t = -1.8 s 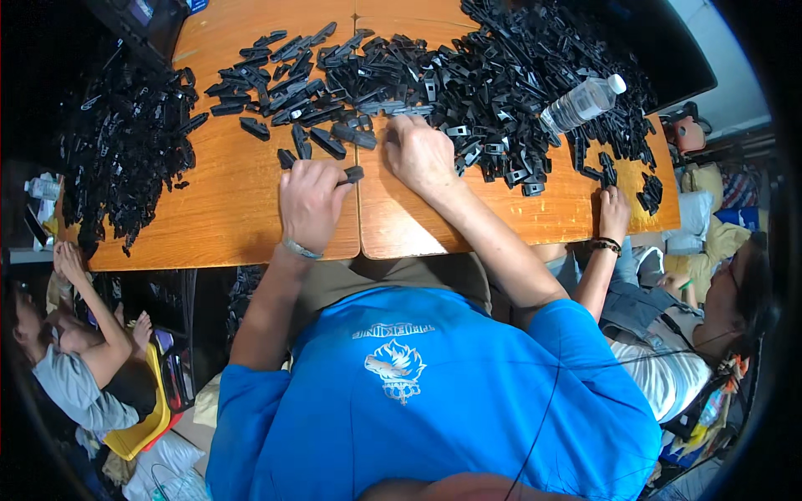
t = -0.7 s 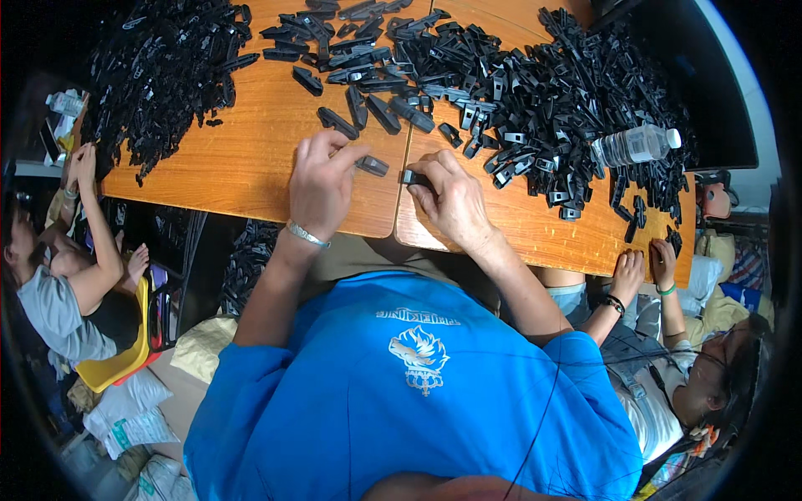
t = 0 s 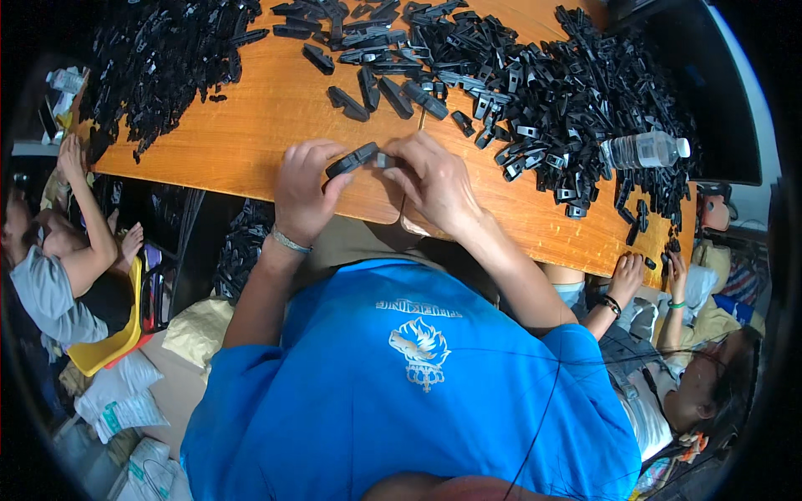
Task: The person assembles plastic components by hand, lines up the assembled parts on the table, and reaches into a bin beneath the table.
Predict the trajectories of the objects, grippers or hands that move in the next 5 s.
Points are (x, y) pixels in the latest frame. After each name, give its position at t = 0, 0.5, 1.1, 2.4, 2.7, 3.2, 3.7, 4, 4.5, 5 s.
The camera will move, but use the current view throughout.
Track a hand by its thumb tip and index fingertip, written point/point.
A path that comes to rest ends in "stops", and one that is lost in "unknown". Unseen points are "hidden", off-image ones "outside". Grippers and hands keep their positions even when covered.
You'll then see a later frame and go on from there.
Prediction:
small black plastic clip lever: (387, 160) (360, 159) hidden hidden hidden hidden hidden hidden hidden hidden
long black plastic clip body: (348, 104) (348, 104) (348, 104) (347, 148) (336, 156) hidden hidden hidden hidden hidden
small black plastic clip lever: (462, 123) (462, 123) (461, 119) (373, 142) (350, 152) hidden hidden hidden hidden hidden
long black plastic clip body: (368, 89) (368, 89) (368, 89) (368, 89) (368, 89) (368, 89) (365, 97) (364, 123) (372, 134) (373, 148)
small black plastic clip lever: hidden hidden hidden hidden hidden hidden hidden (457, 110) (416, 159) (402, 144)
left hand: (348, 174)/(344, 155) (342, 170)/(338, 159) (292, 149)/(301, 122) (344, 158)/(341, 145) (328, 168)/(322, 155) (354, 118)/(353, 101) (359, 115)/(345, 113) (358, 141)/(353, 124) (362, 142)/(364, 127) (369, 155)/(370, 139)
right hand: (392, 173)/(391, 154) (375, 163)/(365, 146) (459, 129)/(466, 119) (379, 148)/(376, 132) (358, 163)/(352, 150) (431, 101)/(429, 90) (439, 104)/(447, 103) (450, 121)/(458, 107) (416, 166)/(416, 155) (408, 154)/(406, 137)

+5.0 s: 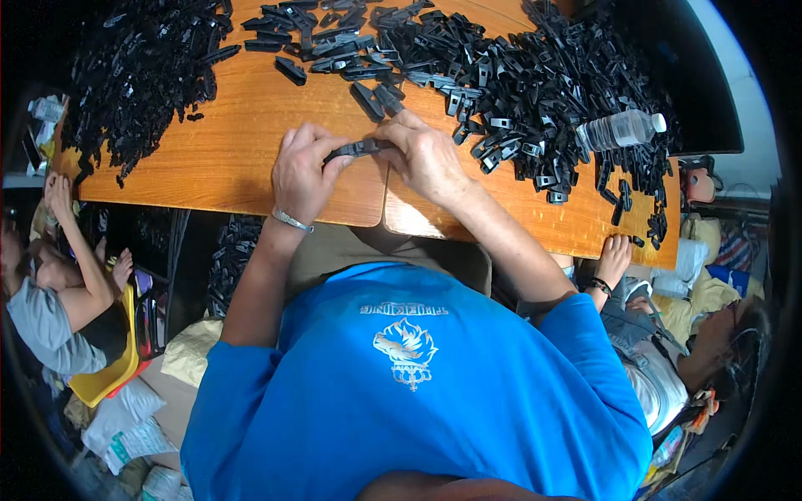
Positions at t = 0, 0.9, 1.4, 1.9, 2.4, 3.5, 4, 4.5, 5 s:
long black plastic clip body: (348, 152) (346, 147) (305, 185) hidden hidden hidden hidden hidden hidden
small black plastic clip lever: (377, 145) (371, 138) (317, 183) hidden hidden hidden hidden hidden hidden
long black plastic clip body: (367, 101) (367, 101) (367, 101) (368, 102) (337, 118) (350, 139) (248, 207) hidden hidden
small black plastic clip lever: hidden hidden hidden hidden (407, 161) (375, 135) (261, 207) hidden hidden
long black plastic clip body: (390, 101) (390, 101) (390, 101) (390, 101) (390, 101) (390, 101) (390, 101) (394, 108) (380, 137)
left hand: (345, 160)/(345, 144) (343, 157)/(334, 147) (289, 194)/(285, 182) (371, 109)/(364, 97) (341, 115)/(333, 99) (344, 148)/(339, 138) (235, 199)/(244, 184) (387, 116)/(397, 105) (357, 156)/(363, 150)
right hand: (384, 155)/(380, 138) (383, 143)/(371, 128) (384, 168)/(378, 157) (460, 138)/(455, 125) (410, 173)/(411, 157) (385, 144)/(377, 125) (410, 142)/(410, 132) (441, 102)/(456, 94) (428, 152)/(431, 135)

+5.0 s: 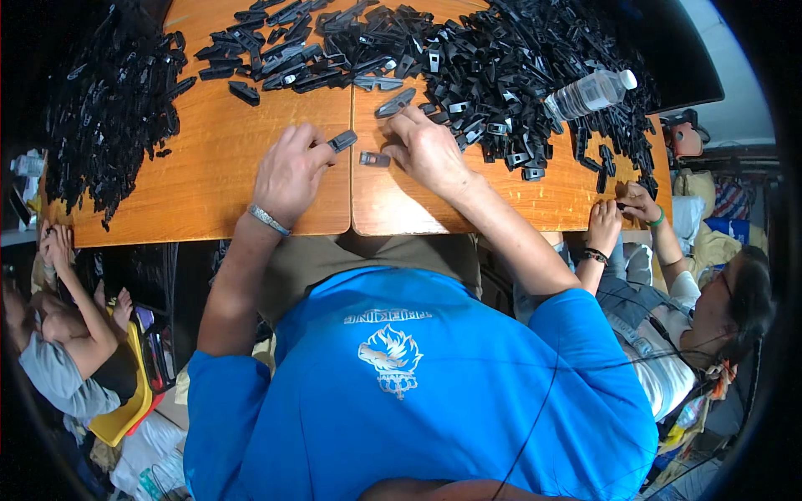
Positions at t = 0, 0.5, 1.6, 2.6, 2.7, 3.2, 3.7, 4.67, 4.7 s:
long black plastic clip body: (395, 103) (395, 103) (395, 103) (343, 136) (339, 135) (330, 137) (222, 257) hidden hidden
small black plastic clip lever: (375, 159) (375, 159) (370, 164) (388, 144) (376, 132) (343, 133) (228, 252) hidden hidden
long black plastic clip body: (378, 83) (378, 83) (378, 83) (378, 83) (378, 83) (378, 83) (378, 83) (339, 127) (333, 130)
left hand: (320, 165)/(325, 159) (320, 161)/(317, 146) (200, 251)/(197, 235) (335, 143)/(335, 124) (333, 144)/(329, 127) (335, 144)/(327, 133) (205, 252)/(203, 235) (339, 123)/(336, 110) (334, 130)/(330, 117)
right hand: (391, 149)/(391, 132) (381, 150)/(384, 130) (376, 174)/(368, 153) (388, 158)/(392, 142) (378, 144)/(378, 127) (356, 141)/(348, 125) (422, 136)/(418, 121) (387, 138)/(390, 121) (383, 138)/(384, 122)

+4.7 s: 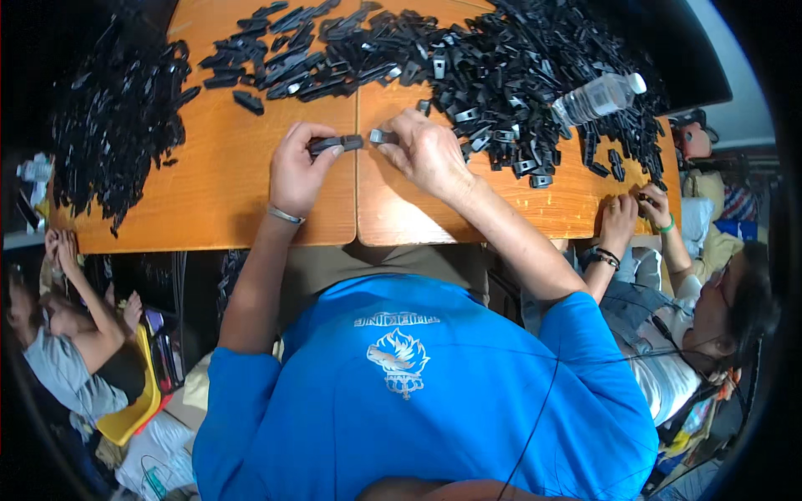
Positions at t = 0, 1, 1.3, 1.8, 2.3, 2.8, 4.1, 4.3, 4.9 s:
long black plastic clip body: (336, 143) (266, 209) hidden hidden hidden hidden hidden hidden hidden
small black plastic clip lever: (383, 137) (279, 206) hidden hidden hidden hidden hidden hidden hidden
long black plastic clip body: hidden hidden hidden (327, 96) (323, 131) (333, 156) hidden hidden hidden
small black plastic clip lever: (422, 108) (422, 108) (422, 112) (374, 133) (379, 156) (369, 153) hidden hidden hidden
small black plastic clip lever: hidden hidden hidden hidden hidden hidden (343, 109) (341, 106) (345, 151)
left hand: (337, 142)/(333, 129) (255, 222)/(252, 208) (235, 199)/(233, 182) (322, 101)/(317, 93) (335, 157)/(327, 139) (314, 165)/(321, 145) (239, 147)/(241, 130) (276, 97)/(274, 83) (279, 129)/(264, 103)
right hand: (386, 149)/(387, 132) (367, 164)/(364, 149) (416, 118)/(431, 108) (383, 149)/(376, 127) (374, 165)/(381, 150) (375, 167)/(376, 151) (337, 122)/(343, 113) (344, 118)/(347, 107) (351, 161)/(350, 147)

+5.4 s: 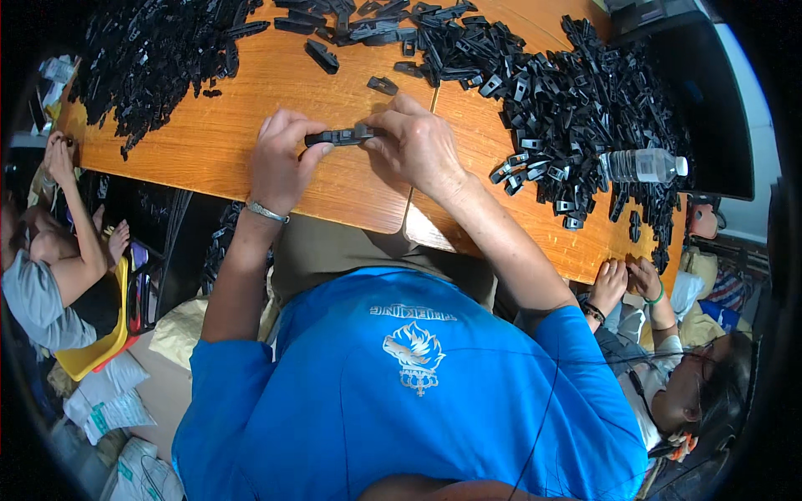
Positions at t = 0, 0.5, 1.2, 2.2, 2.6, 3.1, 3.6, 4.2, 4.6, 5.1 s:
long black plastic clip body: (331, 138) (329, 136) (299, 166) hidden hidden hidden hidden hidden hidden hidden
small black plastic clip lever: (365, 132) (358, 128) (314, 164) hidden hidden hidden hidden hidden hidden hidden
long black plastic clip body: (322, 56) (322, 56) (322, 56) (321, 91) (313, 108) (314, 104) (240, 181) hidden hidden hidden
small black plastic clip lever: (382, 85) (382, 85) (382, 85) (388, 105) (353, 99) (340, 96) (257, 186) hidden hidden hidden
long black plastic clip body: hidden hidden hidden hidden hidden hidden hidden (298, 17) (303, 64) (301, 78)
left hand: (321, 146)/(319, 130) (323, 145)/(319, 131) (286, 179)/(286, 166) (313, 103)/(304, 98) (305, 116)/(298, 107) (309, 116)/(301, 106) (227, 191)/(230, 170) (298, 36)/(295, 28) (301, 62)/(292, 45) (302, 89)/(289, 80)
right hand: (374, 145)/(371, 127) (366, 138)/(361, 122) (325, 164)/(323, 150) (400, 115)/(399, 106) (354, 108)/(355, 93) (348, 105)/(342, 90) (306, 140)/(312, 127) (326, 49)/(327, 41) (348, 107)/(349, 92) (364, 117)/(370, 104)

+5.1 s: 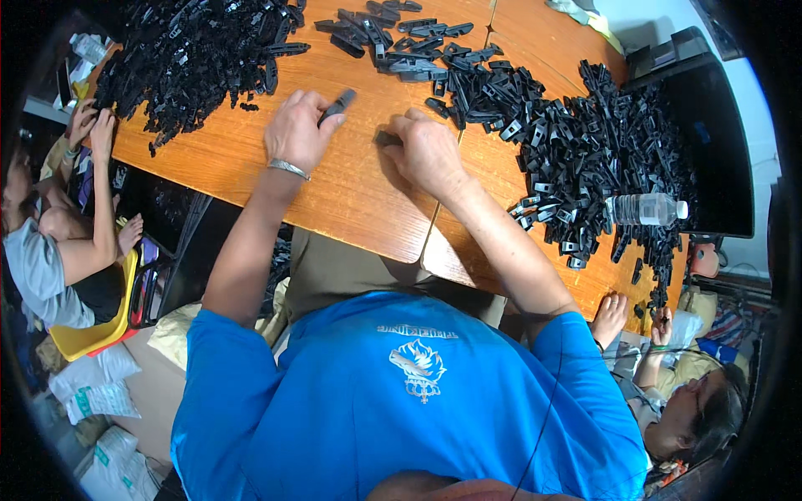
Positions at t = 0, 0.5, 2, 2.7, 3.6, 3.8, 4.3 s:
long black plastic clip body: (337, 106) (352, 126) (345, 164) stops
small black plastic clip lever: (388, 138) (376, 122) (357, 170) stops
long black plastic clip body: hidden hidden (351, 97) (342, 105) (345, 144) stops
small black plastic clip lever: hidden hidden hidden (366, 98) (358, 143) stops
left hand: (335, 116)/(323, 106) (348, 137)/(341, 125) (353, 105)/(349, 89) (339, 113)/(335, 101) (340, 97)/(348, 86) (351, 86)/(354, 80) (409, 68)/(408, 60)
right hand: (391, 150)/(398, 138) (385, 131)/(381, 116) (381, 60)/(376, 49) (376, 106)/(371, 88) (396, 81)/(394, 73) (391, 83)/(392, 78) (416, 108)/(417, 101)

